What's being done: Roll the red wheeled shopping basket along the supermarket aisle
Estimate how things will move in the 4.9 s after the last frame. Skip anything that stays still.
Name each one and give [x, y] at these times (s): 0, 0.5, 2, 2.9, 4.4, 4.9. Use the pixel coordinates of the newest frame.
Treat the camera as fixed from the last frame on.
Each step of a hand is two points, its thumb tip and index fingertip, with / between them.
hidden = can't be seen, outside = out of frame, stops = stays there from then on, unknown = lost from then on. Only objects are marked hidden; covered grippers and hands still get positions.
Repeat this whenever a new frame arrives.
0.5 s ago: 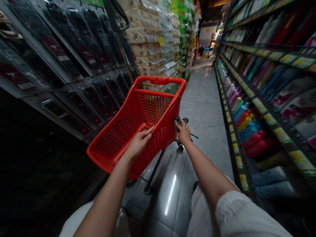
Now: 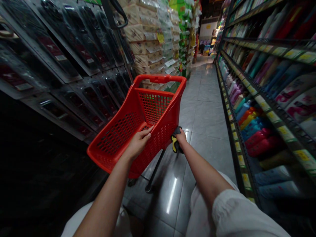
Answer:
red wheeled shopping basket: [142, 128] [141, 128] [145, 127] [145, 127] [149, 126] [151, 124]
gray and yellow cleaning cloth: [176, 131] [171, 139] hidden [166, 127] hidden [172, 165]
left hand: [156, 134]/[156, 127] [155, 134]/[156, 127] [160, 131]/[159, 124] [162, 127]/[162, 120] [170, 132]/[173, 139] [170, 130]/[174, 134]

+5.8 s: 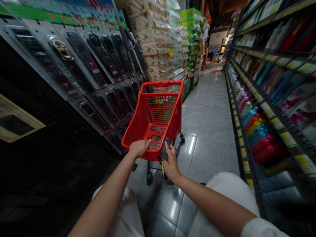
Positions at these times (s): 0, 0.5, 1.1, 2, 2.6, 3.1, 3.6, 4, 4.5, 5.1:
gray and yellow cleaning cloth: [165, 153] [168, 146] [175, 141] [188, 139] [186, 146] [181, 154] [180, 155] [179, 157] [192, 137] [195, 139]
left hand: [152, 140]/[147, 148] [154, 140]/[150, 147] [159, 141]/[157, 146] [168, 139]/[166, 144] [170, 137]/[167, 142] [171, 137]/[168, 141] [159, 145]/[155, 148] [161, 145]/[157, 147] [174, 146]/[168, 148] [184, 147]/[178, 148]
right hand: [165, 159]/[166, 141] [170, 156]/[164, 140] [177, 152]/[167, 143] [188, 136]/[182, 127] [186, 145]/[184, 134] [180, 153]/[185, 142] unknown

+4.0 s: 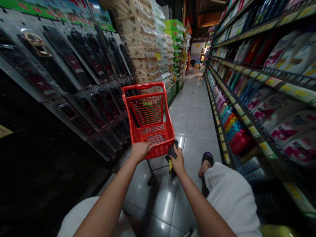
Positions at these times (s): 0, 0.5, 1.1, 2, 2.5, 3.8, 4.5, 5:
red wheeled shopping basket: [150, 123] [152, 123] [150, 125] [144, 124] [146, 123] [146, 121] [143, 121] [141, 122]
gray and yellow cleaning cloth: [172, 155] [183, 135] [185, 137] [186, 136] [175, 148] [180, 149] [181, 141] [177, 146]
left hand: [154, 145]/[149, 148] [167, 144]/[161, 148] [176, 145]/[171, 147] [167, 145]/[162, 150] [172, 142]/[166, 148] [172, 141]/[169, 143] [175, 139]/[170, 142] [174, 139]/[170, 141]
right hand: [173, 154]/[175, 142] [184, 145]/[177, 133] [189, 146]/[181, 135] [186, 135]/[186, 124] [174, 152]/[177, 139] [180, 144]/[181, 136] [180, 141]/[185, 132] [175, 143]/[180, 133]

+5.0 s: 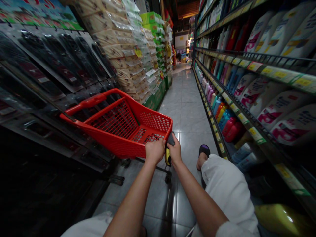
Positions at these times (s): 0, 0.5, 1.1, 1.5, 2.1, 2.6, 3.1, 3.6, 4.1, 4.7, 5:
red wheeled shopping basket: [126, 128] [125, 129] [124, 129] [123, 129] [122, 129] [123, 129] [121, 131] [118, 134] stops
gray and yellow cleaning cloth: [169, 147] [168, 149] [164, 141] [167, 136] [172, 138] [174, 133] [175, 141] [171, 135] [170, 137] [178, 148] [175, 133]
left hand: [164, 140]/[161, 143] [164, 140]/[161, 143] [154, 147]/[152, 146] [157, 145]/[153, 146] [159, 144]/[155, 146] [160, 143]/[156, 145] [164, 138]/[162, 138] [152, 138]/[149, 141] stops
right hand: [167, 144]/[171, 133] [166, 148]/[171, 135] [170, 148]/[162, 136] [171, 146]/[162, 134] [173, 139]/[171, 127] [174, 139]/[171, 127] [176, 145]/[176, 131] [174, 144]/[165, 133] [174, 148]/[164, 135] [178, 144]/[179, 133] [174, 137]/[174, 125]

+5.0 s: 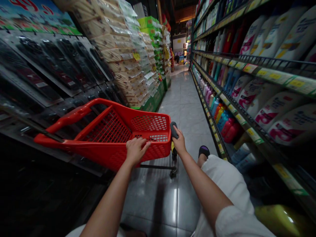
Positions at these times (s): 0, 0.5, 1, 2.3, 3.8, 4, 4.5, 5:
red wheeled shopping basket: [118, 136] [117, 136] [118, 135] [116, 136] [115, 137] [117, 138] [115, 145] [110, 154]
gray and yellow cleaning cloth: [174, 135] [175, 133] [175, 137] hidden hidden [170, 146] [173, 145] [173, 153]
left hand: [150, 142]/[147, 145] [150, 142]/[147, 146] [151, 142]/[146, 146] [151, 141]/[148, 144] [153, 139]/[150, 142] [157, 136]/[153, 138] [161, 135]/[158, 136] [141, 145]/[137, 150]

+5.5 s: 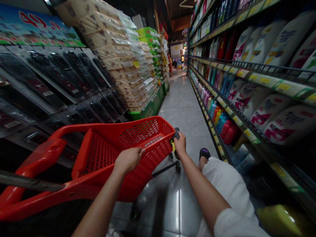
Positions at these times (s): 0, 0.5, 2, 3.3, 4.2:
red wheeled shopping basket: [109, 162] [108, 161] [104, 170] [107, 167] [106, 168]
gray and yellow cleaning cloth: [175, 140] [176, 136] [158, 140] [173, 133] [166, 158]
left hand: [145, 149]/[141, 156] [147, 147]/[143, 154] [149, 146]/[146, 151] [150, 142]/[147, 148] [152, 141]/[149, 147]
right hand: [176, 138]/[175, 131] [176, 137]/[175, 129] [162, 151]/[152, 140] [172, 137]/[175, 126] [166, 154]/[168, 145]

